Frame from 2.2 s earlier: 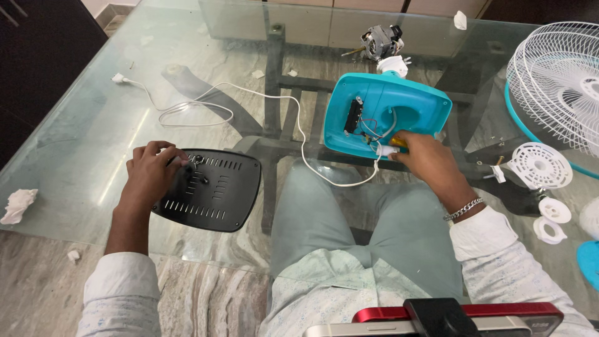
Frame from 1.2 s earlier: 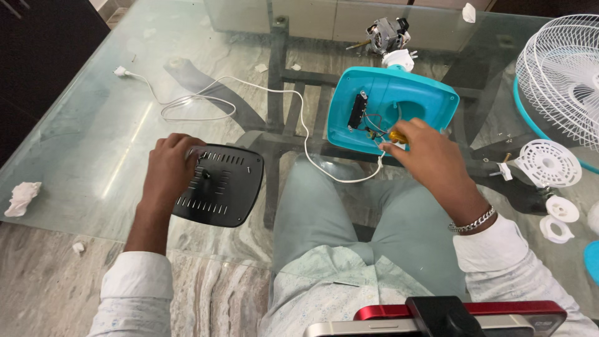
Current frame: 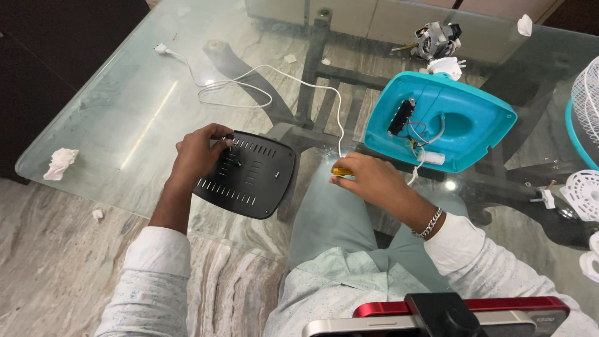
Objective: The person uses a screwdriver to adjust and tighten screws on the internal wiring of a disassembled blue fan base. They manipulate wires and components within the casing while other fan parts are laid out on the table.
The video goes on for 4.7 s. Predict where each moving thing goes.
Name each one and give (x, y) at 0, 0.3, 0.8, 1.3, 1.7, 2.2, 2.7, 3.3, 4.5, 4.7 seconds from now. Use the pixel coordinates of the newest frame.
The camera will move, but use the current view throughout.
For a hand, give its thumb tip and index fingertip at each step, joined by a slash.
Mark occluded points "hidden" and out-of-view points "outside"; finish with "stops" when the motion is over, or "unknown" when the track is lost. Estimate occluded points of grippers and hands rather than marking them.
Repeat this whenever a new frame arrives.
yellow-handled screwdriver: (342, 171) (339, 174) (338, 174) (336, 174) (323, 167) (336, 164) (441, 149) (448, 160) (466, 152) (467, 149)
blue fan base casing: (439, 122) (439, 122) (439, 122) (439, 122) (439, 122) (439, 122) (439, 122) (439, 122) (426, 120) (430, 120)
white cylindrical capacitor: (432, 158) (432, 158) (432, 158) (432, 158) (432, 158) (432, 158) (433, 157) (434, 156) (445, 155) (446, 153)
small metal screw: hidden hidden hidden hidden hidden hidden (379, 167) (408, 165) (424, 113) (426, 111)
left hand: (229, 142)/(229, 134) (229, 147)/(231, 139) (221, 145)/(225, 137) (232, 144)/(233, 144) (235, 142)/(228, 141) (255, 129)/(256, 127) (378, 161)/(374, 154) (408, 169)/(406, 162) (439, 122)/(425, 107) (438, 126)/(433, 111)
right hand: (331, 182)/(338, 172) (329, 184)/(336, 175) (328, 185)/(334, 175) (327, 185)/(334, 175) (314, 175)/(320, 167) (326, 173)/(332, 165) (427, 154)/(432, 146) (438, 167)/(448, 154) (448, 161)/(456, 146) (450, 155)/(460, 149)

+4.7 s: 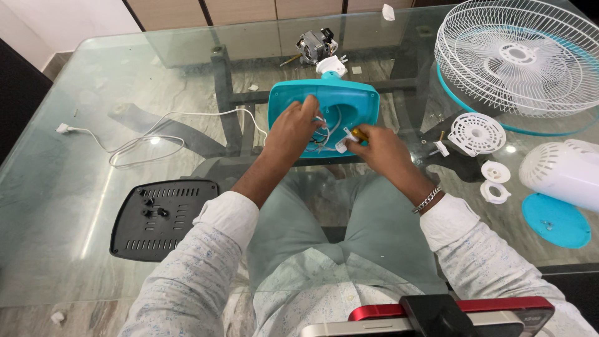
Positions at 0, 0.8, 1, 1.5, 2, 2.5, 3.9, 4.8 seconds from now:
yellow-handled screwdriver: (358, 134) (355, 121) (351, 118) (347, 122) (352, 118) (345, 122) (335, 128) (332, 127)
white cylindrical capacitor: (343, 143) (340, 127) (337, 120) (336, 117) (338, 117) (327, 121) (321, 124) (320, 122)
left hand: (324, 123)/(313, 112) (319, 106)/(307, 98) (314, 107)/(312, 103) (314, 118)/(312, 107) (324, 131)/(321, 113) (334, 130)/(322, 112) (319, 117)/(309, 107) (316, 116)/(320, 104)
right hand: (346, 144)/(354, 135) (340, 130)/(347, 114) (334, 122)/(338, 107) (332, 124)/(336, 110) (331, 127)/(336, 108) (332, 129)/(348, 112) (321, 134)/(327, 119) (320, 134)/(323, 116)

